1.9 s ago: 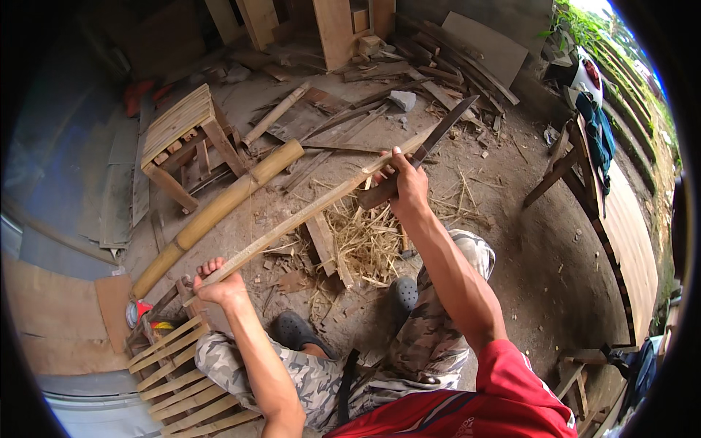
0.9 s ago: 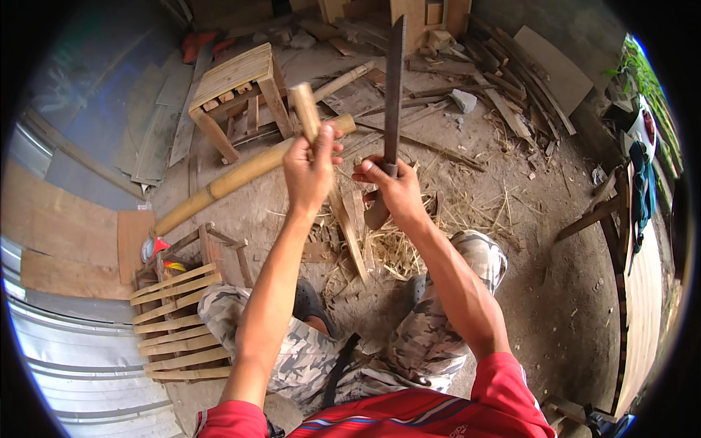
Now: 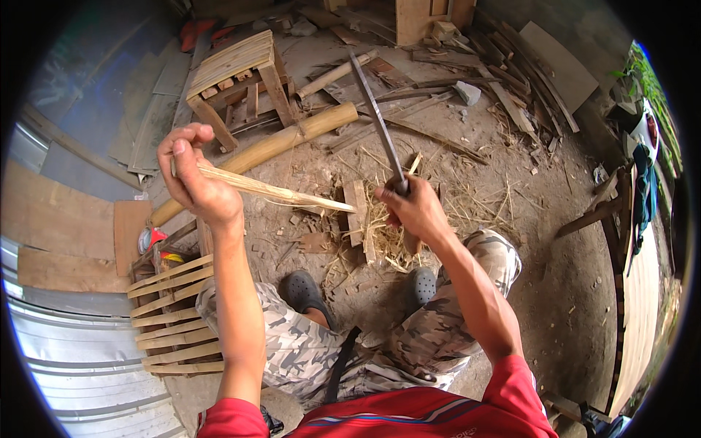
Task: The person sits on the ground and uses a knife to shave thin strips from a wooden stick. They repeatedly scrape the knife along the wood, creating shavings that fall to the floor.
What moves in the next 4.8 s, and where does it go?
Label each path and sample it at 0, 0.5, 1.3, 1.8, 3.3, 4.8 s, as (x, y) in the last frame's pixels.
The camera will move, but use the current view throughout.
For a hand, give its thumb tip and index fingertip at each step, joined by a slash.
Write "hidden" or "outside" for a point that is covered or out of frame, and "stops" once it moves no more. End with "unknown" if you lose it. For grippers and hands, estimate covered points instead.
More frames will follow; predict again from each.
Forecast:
long pale bamboo strip: (274, 194) (276, 237) (274, 263) (277, 258) (284, 214) (271, 190)
long dark-bladed knife: (384, 137) (260, 245) (259, 264) (291, 256) (330, 227) (315, 216)
left hand: (181, 143)/(198, 137) (158, 247)/(189, 265) (175, 305)/(203, 317) (183, 315)/(202, 323) (154, 196)/(170, 225) (143, 143)/(150, 174)
right hand: (379, 192)/(387, 197) (299, 299)/(309, 299) (310, 307)/(316, 302) (322, 301)/(329, 298) (332, 259)/(335, 261) (335, 253)/(338, 257)

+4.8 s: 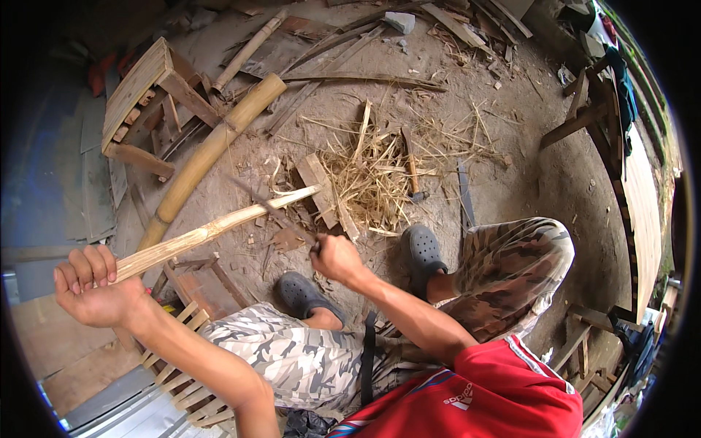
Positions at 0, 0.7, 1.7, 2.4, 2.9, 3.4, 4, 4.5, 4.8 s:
long pale bamboo strip: (210, 231) (210, 228) (202, 236) (201, 251) (209, 254) (205, 256) (197, 281) (207, 284) (218, 279)
long dark-bladed knife: (279, 216) (320, 199) (322, 202) (236, 225) (233, 234) (216, 255) (220, 261) (234, 246) (273, 228)
left hand: (55, 266)/(79, 293) (57, 258)/(79, 282) (59, 267)/(81, 287) (63, 299)/(88, 301) (73, 318)/(99, 325) (75, 320)/(98, 325) (89, 336)/(111, 335) (95, 346)/(122, 341) (97, 349)/(126, 343)
right hand: (316, 248)/(321, 249) (342, 235)/(348, 233) (348, 235)/(358, 236) (283, 272)/(292, 268) (296, 280)/(302, 278) (280, 299)/(288, 294) (286, 306)/(293, 297) (295, 292)/(301, 285) (312, 281)/(321, 278)

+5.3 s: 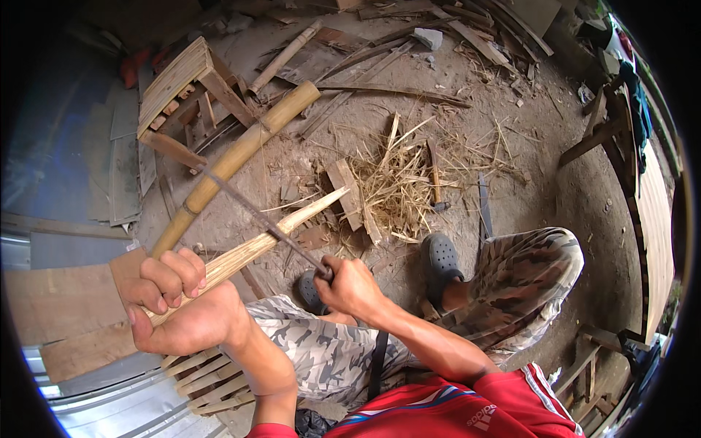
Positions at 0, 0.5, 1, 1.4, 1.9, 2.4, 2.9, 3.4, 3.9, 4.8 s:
long pale bamboo strip: (263, 242) (273, 238) (261, 236) (251, 244) (249, 254) (247, 249) (255, 238) (258, 246) (265, 243) (261, 229)
long dark-bladed knife: (271, 226) (266, 238) (259, 243) (248, 254) (232, 264) (256, 247) (258, 237) (257, 241) (295, 227) (269, 236)
left hand: (131, 309)/(161, 311) (134, 315)/(166, 312) (116, 291)/(142, 296) (117, 289)/(138, 296) (124, 294)/(147, 302) (124, 298)/(152, 301) (119, 290)/(142, 299) (126, 296)/(148, 307) (124, 304)/(151, 308) (105, 287)/(129, 294)
right hand: (317, 283)/(324, 280) (324, 279)/(329, 277) (310, 287)/(318, 281) (305, 287)/(314, 281) (303, 292)/(312, 285) (320, 285)/(327, 280) (312, 285)/(320, 280) (309, 283)/(317, 277) (323, 271)/(329, 270) (332, 259)/(336, 256)

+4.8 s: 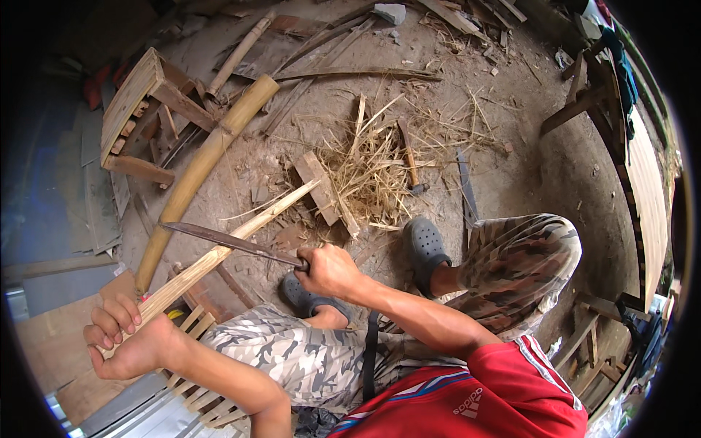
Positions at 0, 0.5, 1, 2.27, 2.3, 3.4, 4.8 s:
long pale bamboo strip: (222, 250) (225, 245) (216, 246) (216, 250) (216, 252) (208, 246) (205, 245)
long dark-bladed knife: (241, 245) (315, 199) (333, 190) (300, 209) (300, 210) (277, 219) (321, 201)
left hand: (86, 342)/(109, 342) (90, 342)/(112, 344) (87, 335)/(108, 337) (88, 337)/(107, 338) (89, 337)/(107, 339) (82, 321)/(102, 328) (81, 313)/(100, 321)
right hand: (309, 261)/(313, 257) (336, 231)/(345, 233) (353, 220)/(364, 221) (336, 232)/(343, 230) (333, 236)/(340, 234) (320, 238)/(323, 234) (346, 228)/(357, 229)

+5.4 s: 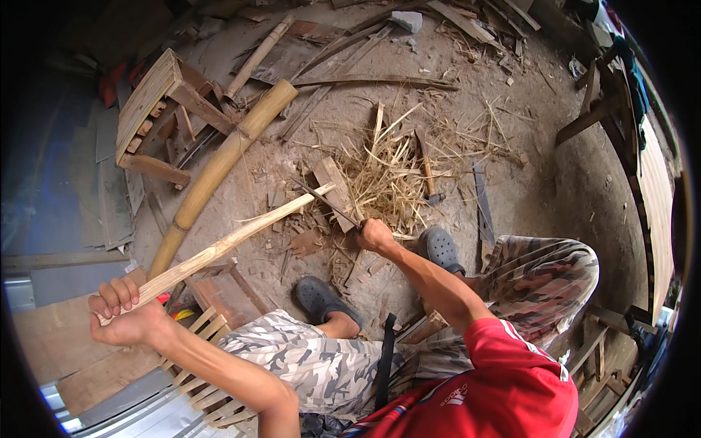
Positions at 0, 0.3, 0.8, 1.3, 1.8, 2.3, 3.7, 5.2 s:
long pale bamboo strip: (222, 245) (221, 251) (229, 250) (229, 245) (229, 246) (233, 240) (220, 263) (233, 243)
long dark-bladed knife: (330, 204) (324, 207) (307, 212) (339, 200) (342, 200) (355, 197) (247, 245) (344, 203)
left hand: (89, 308)/(109, 316) (92, 329)/(113, 327) (97, 336)/(117, 331) (94, 333)/(116, 332) (95, 327)/(115, 329) (95, 318)/(118, 322) (107, 331)/(128, 331) (98, 332)/(119, 336)
right hand: (360, 230)/(367, 232) (342, 236)/(351, 236) (337, 240)/(344, 237) (358, 233)/(365, 234) (359, 227)/(368, 227) (372, 225)/(379, 226) (308, 276)/(312, 269) (359, 235)/(364, 234)

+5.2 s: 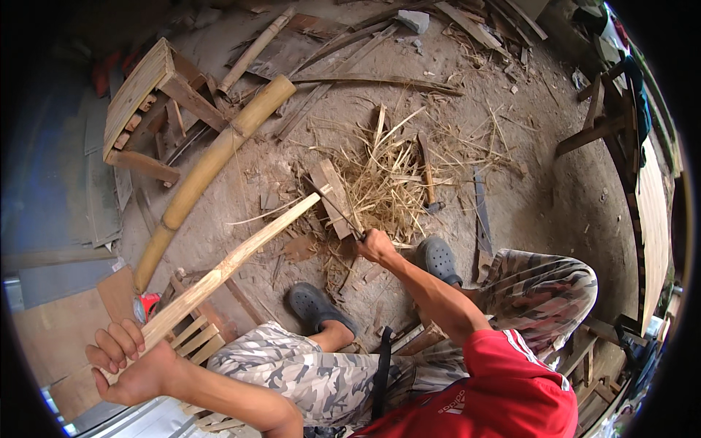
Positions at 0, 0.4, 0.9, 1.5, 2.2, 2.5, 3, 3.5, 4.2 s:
long pale bamboo strip: (227, 266) (222, 264) (221, 262) (221, 265) (201, 286) (209, 301) (225, 299) (227, 296) (244, 273)
long dark-bladed knife: (338, 211) (340, 207) (310, 223) (347, 205) (327, 194) (241, 284) (255, 259) (310, 235) (274, 245)
left hand: (94, 370)/(115, 371) (84, 361)/(104, 364) (85, 355)/(104, 359) (84, 347)/(107, 351) (95, 373)/(107, 333) (99, 388)/(121, 357) (106, 376)/(136, 375) (106, 384)/(139, 384) (98, 388)/(133, 389)
right hand: (354, 244)/(358, 243) (356, 232)/(366, 234) (347, 242)/(355, 242) (368, 232)/(371, 233) (354, 242)/(368, 231) (297, 320)/(312, 304) (314, 299)/(321, 293) (353, 273)/(360, 271) (328, 286)/(336, 281)

